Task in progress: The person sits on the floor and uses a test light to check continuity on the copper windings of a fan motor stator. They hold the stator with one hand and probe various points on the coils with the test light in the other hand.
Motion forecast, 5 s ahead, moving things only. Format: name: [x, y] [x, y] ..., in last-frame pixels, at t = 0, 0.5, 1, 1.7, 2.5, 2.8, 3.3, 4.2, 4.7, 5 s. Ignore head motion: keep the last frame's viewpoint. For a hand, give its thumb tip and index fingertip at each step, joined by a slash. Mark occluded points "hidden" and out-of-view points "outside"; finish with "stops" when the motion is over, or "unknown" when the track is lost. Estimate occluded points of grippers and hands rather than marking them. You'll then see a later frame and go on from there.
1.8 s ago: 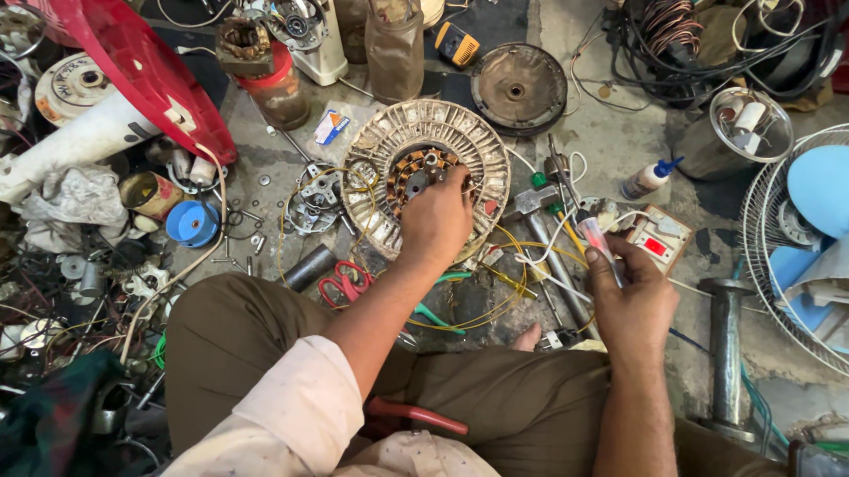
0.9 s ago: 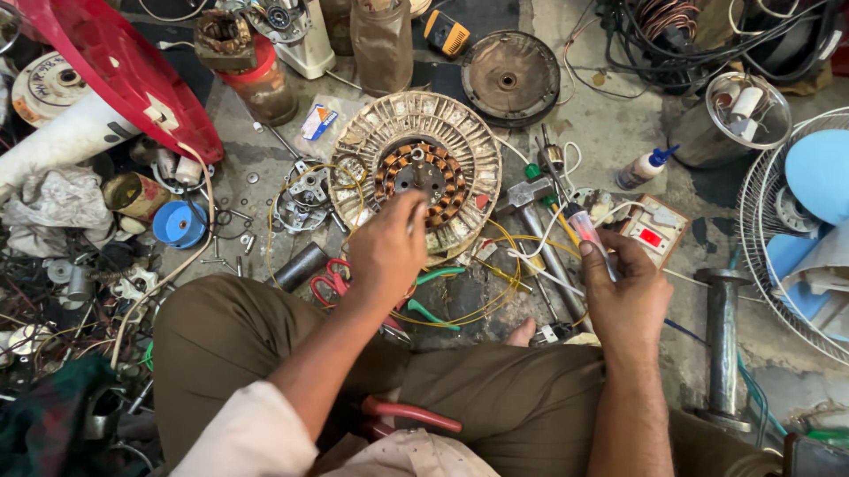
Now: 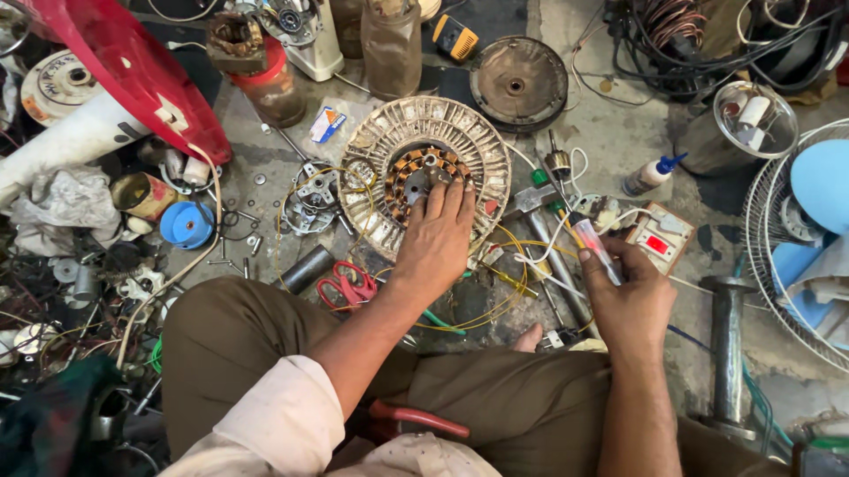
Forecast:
soldering iron-like probe with clear red-lit handle: [586, 235] [582, 231] [583, 232] [584, 231] [588, 230] [590, 227] [585, 227] [614, 214] [462, 277] [386, 264]
left hand: [462, 227]/[465, 188] [459, 236]/[464, 194] [466, 238]/[473, 191] [463, 250]/[470, 217] [421, 279]/[441, 256] [427, 274]/[448, 254] [435, 263]/[456, 235] [428, 299]/[430, 282] [441, 311]/[453, 296] [403, 284]/[415, 277]
right hand: [587, 255]/[605, 245] [586, 253]/[602, 245] [587, 253]/[602, 245] [586, 253]/[602, 245] [588, 250]/[605, 244] [591, 248]/[608, 244] [583, 246]/[597, 242] [626, 238]/[617, 233] [480, 321]/[497, 297] [436, 325]/[448, 301]

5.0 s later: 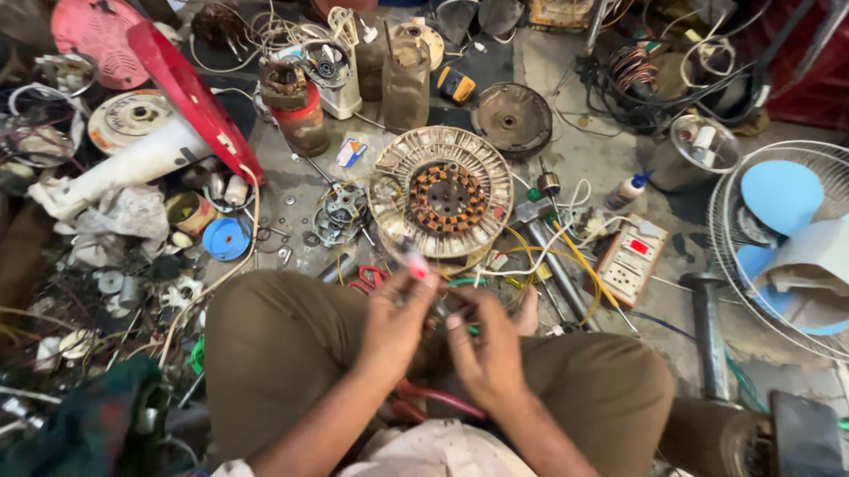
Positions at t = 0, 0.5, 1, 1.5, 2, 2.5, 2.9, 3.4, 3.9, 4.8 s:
soldering iron-like probe with clear red-lit handle: [414, 261] [366, 208] [370, 214] [372, 213] [374, 214] [380, 215] [386, 213] [388, 214] [394, 216] [396, 217]
left hand: [430, 277]/[438, 272] [379, 226]/[392, 228] [383, 232]/[396, 234] [385, 231]/[398, 233] [388, 232]/[400, 234] [392, 233]/[401, 236] [396, 232]/[401, 236] [401, 233]/[404, 233] [407, 237]/[408, 234] [409, 237]/[411, 235]
right hand: [461, 308]/[470, 286] [482, 220]/[486, 198] [478, 215]/[480, 200] [483, 200]/[488, 196] [485, 208]/[490, 206] [490, 208]/[494, 207] [517, 211]/[524, 208] [522, 265]/[518, 233] [494, 240]/[482, 202] [523, 214]/[526, 212]

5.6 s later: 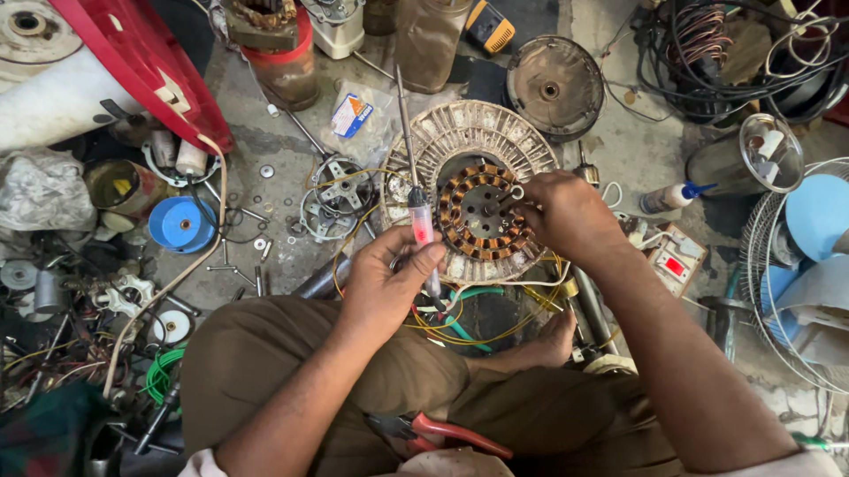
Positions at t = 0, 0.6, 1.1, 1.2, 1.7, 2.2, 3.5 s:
right hand: [521, 214]/[530, 205] [544, 181]/[539, 161] [522, 209]/[525, 197] [521, 208]/[517, 193] [557, 173]/[540, 163] [527, 212]/[529, 203] [525, 210]/[537, 205]

